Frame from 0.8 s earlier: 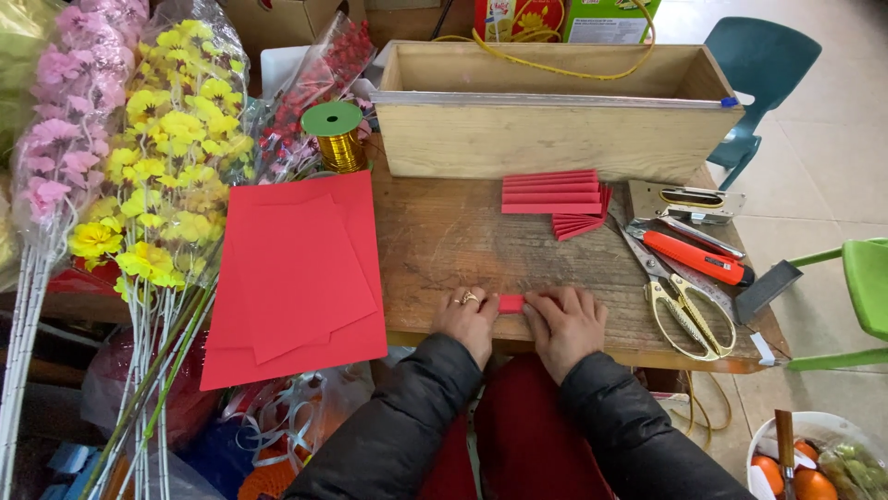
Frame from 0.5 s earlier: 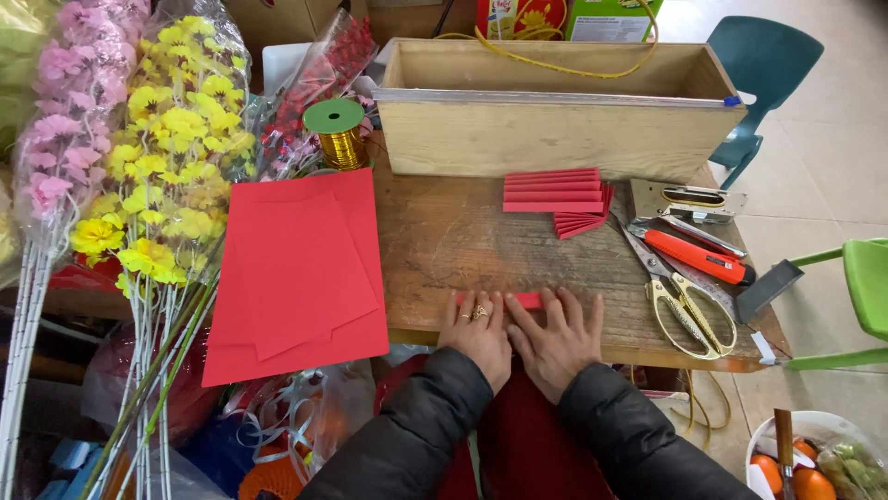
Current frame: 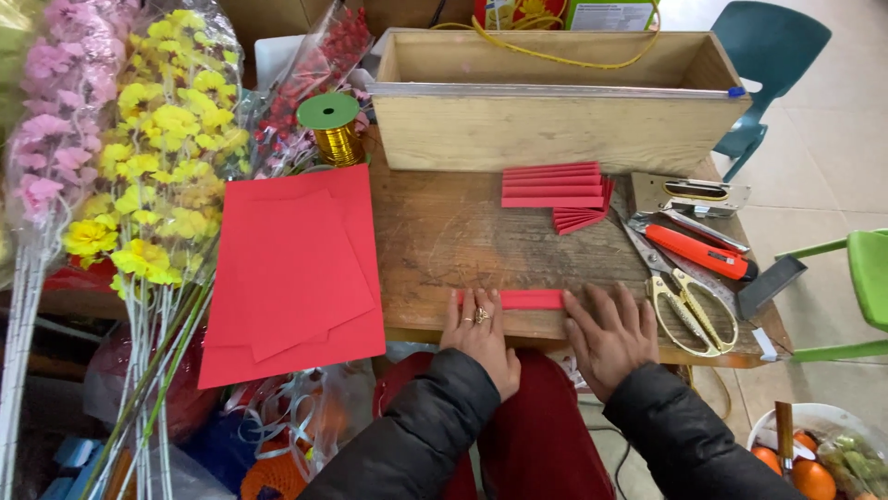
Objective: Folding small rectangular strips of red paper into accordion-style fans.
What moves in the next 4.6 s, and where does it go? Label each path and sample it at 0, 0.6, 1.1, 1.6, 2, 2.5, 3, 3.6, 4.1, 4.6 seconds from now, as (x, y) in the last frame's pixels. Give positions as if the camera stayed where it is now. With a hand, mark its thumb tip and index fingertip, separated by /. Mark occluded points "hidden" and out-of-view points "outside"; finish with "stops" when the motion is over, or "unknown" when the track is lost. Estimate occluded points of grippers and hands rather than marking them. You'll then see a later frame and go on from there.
accordion-folded red paper strip: (512, 299) (511, 301) (539, 329) (520, 320) (516, 314) (513, 314) stops
left hand: (518, 347)/(504, 294) (466, 364)/(466, 300) (514, 399)/(507, 382) (503, 335)/(502, 302) (500, 321)/(503, 307) (501, 316)/(499, 317) (500, 307)/(490, 304) (500, 309)/(487, 309) (578, 356)/(548, 304) (471, 347)/(463, 303)
right hand: (564, 327)/(559, 295) (569, 331)/(565, 298) (520, 360)/(515, 357) (542, 326)/(531, 309) (535, 325)/(526, 316) (530, 317)/(527, 314) (527, 305)/(530, 297) (517, 331)/(518, 305) (567, 332)/(565, 305) (559, 334)/(569, 298)

